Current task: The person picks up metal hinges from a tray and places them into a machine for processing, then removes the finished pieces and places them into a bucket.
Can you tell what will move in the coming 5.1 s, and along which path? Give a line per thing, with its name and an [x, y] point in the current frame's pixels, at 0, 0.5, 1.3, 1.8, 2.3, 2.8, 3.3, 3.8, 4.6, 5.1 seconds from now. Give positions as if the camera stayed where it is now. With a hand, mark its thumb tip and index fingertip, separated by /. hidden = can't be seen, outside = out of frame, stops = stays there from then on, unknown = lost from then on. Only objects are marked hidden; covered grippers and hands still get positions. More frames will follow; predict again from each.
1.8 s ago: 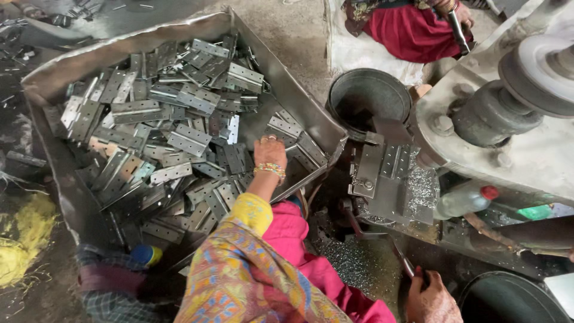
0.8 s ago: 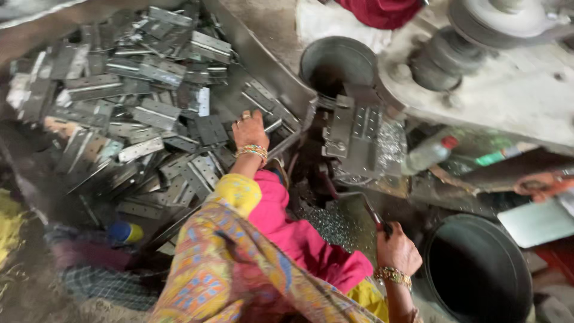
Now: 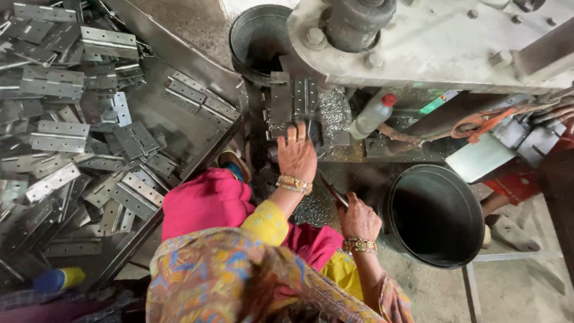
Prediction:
bent metal lever handle: [332, 190] [331, 189] [328, 191] [326, 188] [327, 177] [328, 176] [323, 185] [325, 191] [323, 188] [328, 191]
steel hinge: [305, 95] [309, 89] [306, 79] hidden hidden hidden hidden hidden hidden hidden
steel hinge: [303, 130] [308, 119] [306, 110] [301, 104] [303, 114] [304, 114] [302, 115] [303, 121] [302, 97] [304, 97]
left hand: [309, 145]/[304, 136] [312, 135]/[307, 125] [307, 137]/[307, 127] [303, 128]/[301, 118] [308, 142]/[296, 127] [313, 128]/[310, 128] [306, 134]/[300, 130] [304, 136]/[300, 128] [305, 128]/[302, 118] [305, 133]/[306, 112]
right hand: [337, 204]/[348, 197] [337, 208]/[348, 207] [333, 212]/[342, 209] [339, 212]/[345, 205] [340, 191]/[347, 186] [341, 182]/[344, 182] [332, 203]/[342, 196] [326, 208]/[336, 205] [326, 207]/[336, 201] [333, 215]/[342, 212]

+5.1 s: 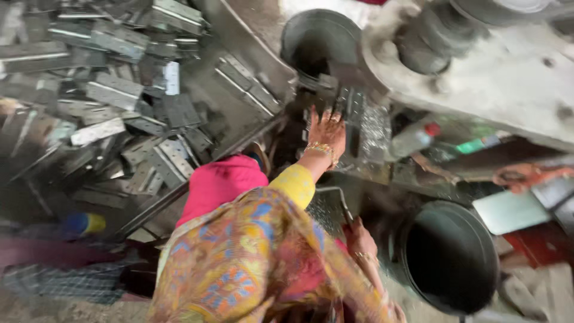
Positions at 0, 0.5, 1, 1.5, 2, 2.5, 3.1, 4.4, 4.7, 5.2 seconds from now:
bent metal lever handle: [343, 202] [344, 213] [345, 207] [345, 197] [346, 196] [337, 201] [337, 199] [351, 187] [350, 187] [346, 197]
steel hinge: [351, 105] [353, 108] [353, 108] [353, 108] [353, 108] [354, 87] hidden hidden hidden hidden
steel hinge: [235, 74] [219, 79] [239, 110] [341, 123] [342, 126] [343, 118] [346, 106] [362, 127] [343, 133] [352, 126]
left hand: [337, 140]/[342, 120] [228, 106]/[229, 88] [238, 111]/[239, 103] [334, 130]/[338, 120] [338, 144]/[330, 139] [337, 136]/[332, 125] [329, 135]/[329, 126] [354, 145]/[358, 138] [332, 152]/[329, 143] [342, 143]/[341, 131]
right hand: [344, 226]/[354, 225] [347, 236]/[358, 232] [345, 229]/[356, 225] [350, 222]/[358, 221] [352, 218]/[362, 218] [341, 226]/[350, 224] [341, 225]/[349, 222] [365, 197]/[366, 202] [367, 203]/[368, 203] [350, 220]/[359, 219]

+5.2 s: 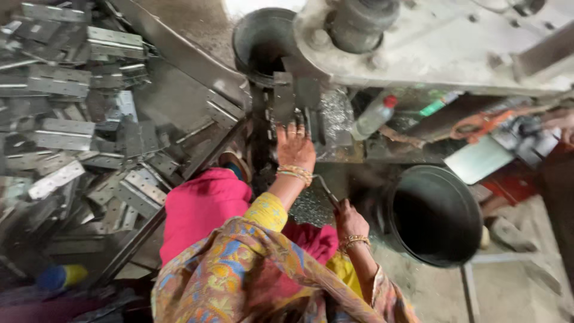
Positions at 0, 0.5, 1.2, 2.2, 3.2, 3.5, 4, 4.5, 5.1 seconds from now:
steel hinge: [306, 123] [301, 114] [301, 102] [299, 99] [299, 99] [299, 84] hidden hidden hidden
steel hinge: [196, 134] [196, 134] [196, 134] [204, 134] [296, 117] [301, 115] [297, 96] [298, 98] [309, 115]
left hand: [308, 139]/[305, 127] [302, 141]/[299, 138] [302, 131]/[300, 119] [205, 135]/[199, 128] [307, 134]/[303, 131] [301, 142]/[300, 134] [302, 125]/[300, 122] [303, 120]/[300, 108] [323, 126]/[321, 118]

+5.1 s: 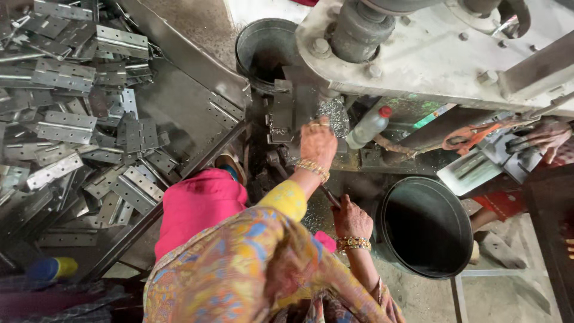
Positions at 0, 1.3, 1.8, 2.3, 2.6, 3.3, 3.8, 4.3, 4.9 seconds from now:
bent metal lever handle: [326, 193] [327, 197] [321, 202] [327, 204] [325, 204] [324, 198] stops
steel hinge: [314, 121] [304, 122] [305, 110] [309, 112] [308, 104] [308, 104] [308, 104] [307, 96] [306, 92]
steel hinge: [225, 109] [225, 109] [225, 109] [225, 109] [224, 114] [209, 122] [300, 127] [301, 121] [303, 119]
left hand: [326, 134]/[324, 126] [306, 142]/[301, 136] [307, 135]/[304, 129] [304, 133]/[303, 121] [226, 124]/[227, 121] [203, 133]/[201, 123] [302, 132]/[293, 125] [306, 141]/[303, 139] [302, 137]/[299, 135]
right hand: [332, 207]/[343, 205] [332, 219]/[342, 217] [326, 223]/[336, 219] [330, 227]/[335, 223] [330, 226]/[341, 224] [330, 220]/[339, 218] [328, 218]/[337, 215] [324, 216]/[332, 213] [333, 217]/[344, 217]

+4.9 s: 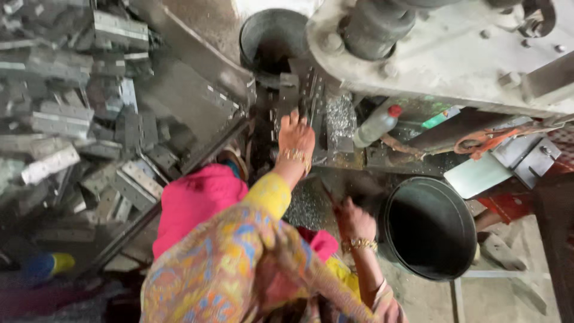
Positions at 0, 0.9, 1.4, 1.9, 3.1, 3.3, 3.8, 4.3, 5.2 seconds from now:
steel hinge: [308, 112] [312, 114] [315, 120] [313, 119] [311, 101] [313, 102] [309, 99] [313, 103] [312, 99]
left hand: [306, 129]/[303, 128] [317, 144]/[307, 128] [321, 141]/[315, 137] [315, 140]/[310, 139] [312, 123]/[310, 113] [308, 128]/[306, 119] [306, 129]/[305, 121] [308, 126]/[306, 116] [308, 132]/[307, 117]
right hand: [336, 211]/[347, 211] [337, 203]/[348, 201] [336, 203]/[347, 200] [331, 209]/[342, 209] [331, 205]/[342, 206] [333, 204]/[345, 206] [331, 206]/[341, 207] [325, 207]/[337, 209] [329, 216]/[339, 216]

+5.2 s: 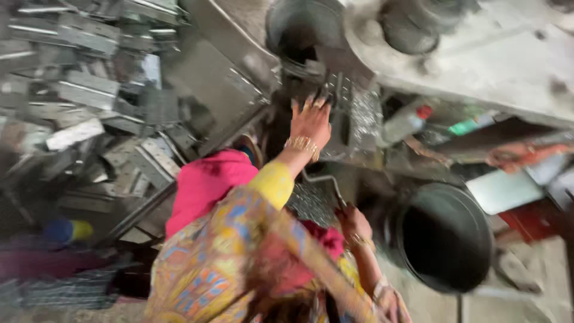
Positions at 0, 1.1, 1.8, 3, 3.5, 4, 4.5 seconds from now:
bent metal lever handle: [337, 190] [340, 189] [378, 180] [337, 189] [338, 189] [340, 185] [344, 183]
steel hinge: [337, 92] [341, 87] [341, 87] [342, 76] hidden hidden hidden
steel hinge: [246, 85] [231, 85] [321, 147] [334, 109] [337, 96] [337, 93] [333, 131]
left hand: [327, 125]/[328, 110] [229, 93]/[228, 86] [309, 139]/[309, 134] [329, 127]/[327, 120] [329, 119]/[329, 111] [331, 115]/[329, 105] [322, 162]/[322, 145]
right hand: [337, 213]/[346, 214] [338, 207]/[351, 207] [336, 160]/[338, 147] [336, 212]/[345, 209] [344, 210]/[355, 209] [343, 209]/[354, 207] [353, 205]/[364, 199]

